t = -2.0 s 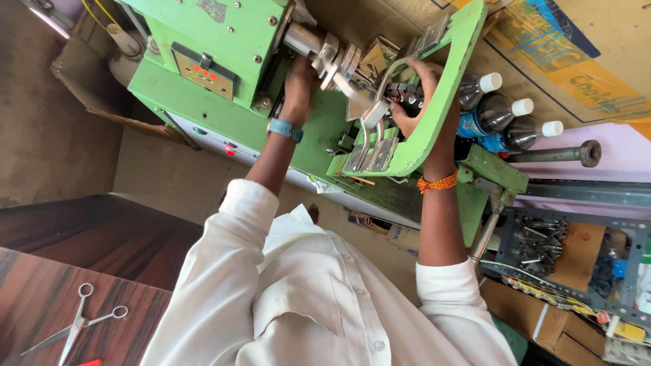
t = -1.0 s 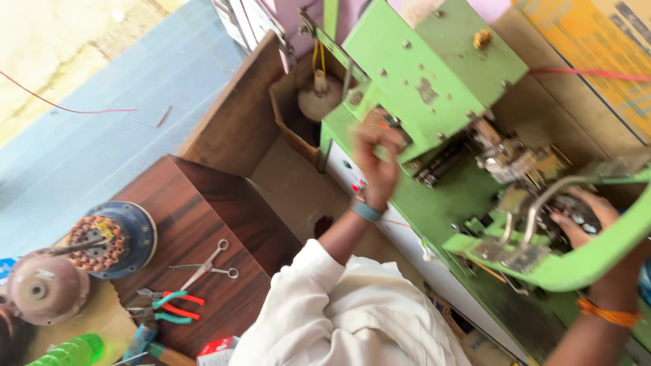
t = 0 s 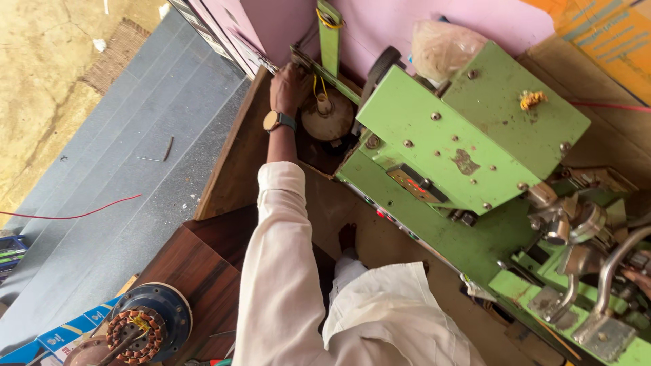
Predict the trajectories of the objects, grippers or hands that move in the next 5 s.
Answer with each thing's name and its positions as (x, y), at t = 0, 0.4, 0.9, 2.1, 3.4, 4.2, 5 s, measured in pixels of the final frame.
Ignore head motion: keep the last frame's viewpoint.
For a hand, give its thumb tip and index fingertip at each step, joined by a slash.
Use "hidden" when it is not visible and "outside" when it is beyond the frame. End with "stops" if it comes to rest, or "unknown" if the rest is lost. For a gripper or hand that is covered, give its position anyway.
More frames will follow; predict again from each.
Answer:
slotted metal fan stator: (639, 262) (633, 277) (650, 282) (639, 264) (638, 261) (629, 254) (635, 262)
curved steel winding arm with hub: (561, 219) (561, 219) hidden (545, 215) (557, 214) stops
left hand: (313, 67)/(302, 61) (482, 298)/(493, 277) outside/(645, 192) (537, 332)/(563, 304) (420, 192)/(395, 173) (411, 212)/(408, 184) (413, 200)/(393, 171)
right hand: (589, 267)/(606, 247) (611, 283)/(636, 266) (622, 286)/outside (622, 259)/(645, 251) (626, 254)/(645, 246) (621, 251)/(641, 248) (621, 259)/(640, 251)

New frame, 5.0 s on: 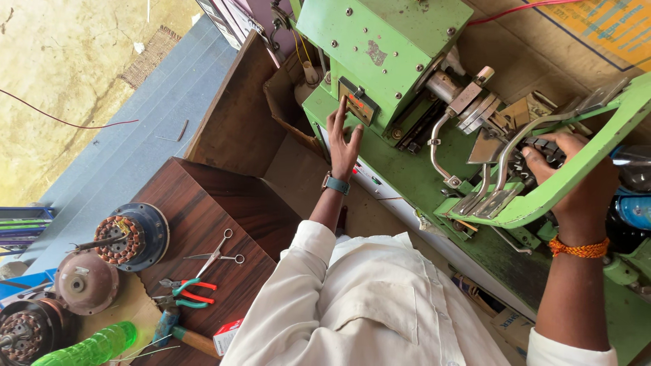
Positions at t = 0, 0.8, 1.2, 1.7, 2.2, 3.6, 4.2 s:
slotted metal fan stator: (541, 155) (549, 153) (548, 160) (545, 158) (553, 178) (539, 169) (542, 168)
left hand: (362, 127)/(342, 96) (333, 139)/(317, 138) (309, 141)/(312, 137) (337, 203)/(335, 201) (324, 238)/(323, 231) (309, 255)/(302, 263) (307, 254)/(301, 262)
right hand: (529, 153)/(545, 144) (535, 151)/(553, 143) (536, 150)/(552, 139) (546, 150)/(555, 140) (611, 158)/(572, 138) (592, 151)/(558, 147) (591, 154)/(557, 151)

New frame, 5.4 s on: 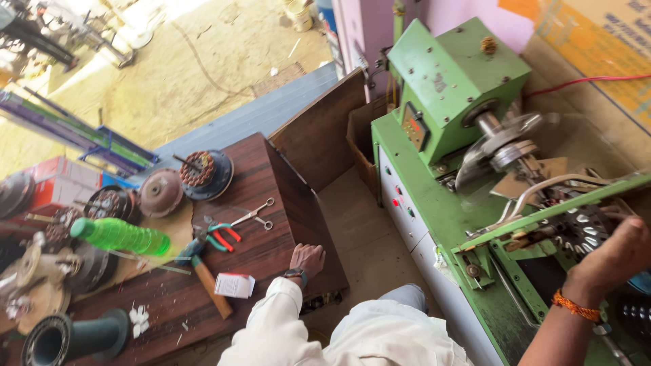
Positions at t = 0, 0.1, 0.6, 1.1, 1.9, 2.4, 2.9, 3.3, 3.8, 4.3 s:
slotted metal fan stator: (580, 232) (579, 231) (571, 225) (573, 223) (579, 219) (576, 217) stops
right hand: (633, 231)/(603, 226) (629, 229)/(600, 225) (627, 221)/(596, 214) (623, 223)/(596, 217) (625, 223)/(602, 213) (627, 219)/(597, 215) (627, 222)/(604, 212) stops

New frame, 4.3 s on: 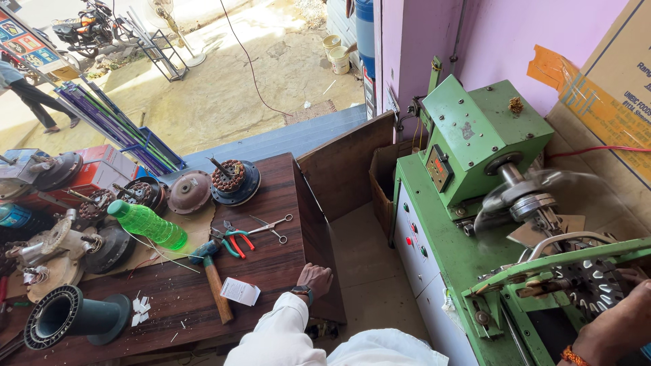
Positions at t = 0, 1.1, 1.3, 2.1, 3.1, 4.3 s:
slotted metal fan stator: (590, 285) (591, 283) (589, 283) (588, 287) (593, 312) (593, 312)
right hand: (643, 292)/(620, 280) (638, 293)/(618, 279) (642, 290)/(622, 287) (633, 290)/(625, 284) outside unknown

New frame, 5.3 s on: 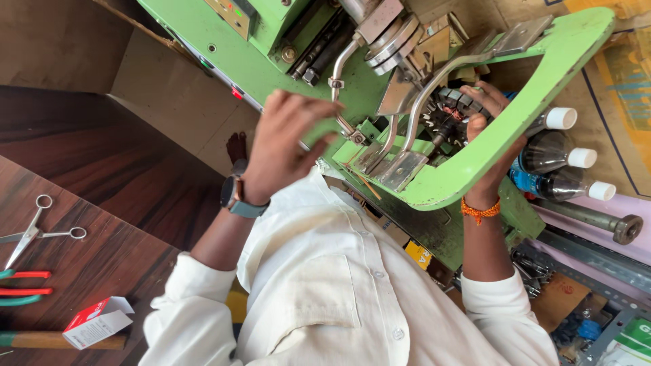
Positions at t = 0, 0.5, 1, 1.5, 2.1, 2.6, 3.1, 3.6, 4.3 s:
slotted metal fan stator: (460, 107) (459, 104) (447, 113) (447, 113) (447, 113) (447, 113) (447, 113) (447, 113) (443, 107)
steel clamp lever: hidden hidden (487, 304) (470, 268) hidden hidden (473, 271) stops
left hand: (329, 134)/(331, 107) (308, 81)/(338, 73) (303, 64)/(357, 42) (307, 55)/(359, 48) (210, 162)/(242, 150) (242, 243)/(259, 233) (250, 258)/(262, 255) (255, 228)/(261, 222) (344, 154)/(356, 136)
right hand: (479, 116)/(472, 92) (473, 102)/(470, 83) (525, 204)/(524, 199) (474, 279)/(452, 274) (461, 200)/(462, 195) (425, 177)/(429, 157) (426, 172)/(427, 154) (410, 165)/(411, 158) (450, 86)/(453, 77)

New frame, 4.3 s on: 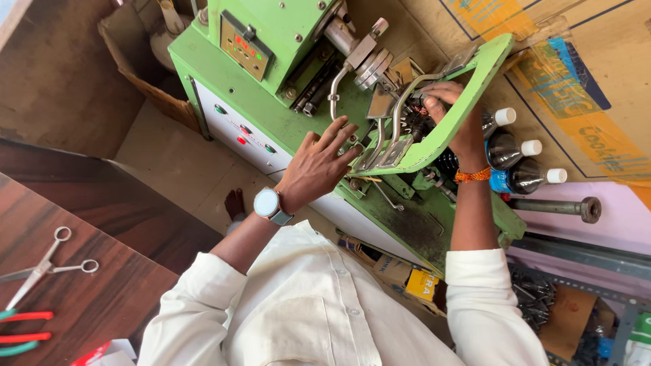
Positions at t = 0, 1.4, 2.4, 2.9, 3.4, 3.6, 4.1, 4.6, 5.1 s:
slotted metal fan stator: (422, 110) (418, 113) (416, 110) (410, 114) (416, 120) stops
left hand: (346, 166)/(355, 148) (275, 170)/(249, 143) (242, 144)/(244, 138) (248, 191)/(228, 166) (211, 225)/(206, 214) (200, 240)/(198, 232) (177, 238)/(174, 236) stops
right hand: (424, 98)/(425, 93) (417, 105)/(423, 96) (408, 101)/(415, 100) (397, 92)/(401, 95) (413, 97)/(411, 90) (441, 102)/(424, 91) (451, 103)/(429, 93) (452, 105)/(425, 104) (453, 104)/(425, 104)

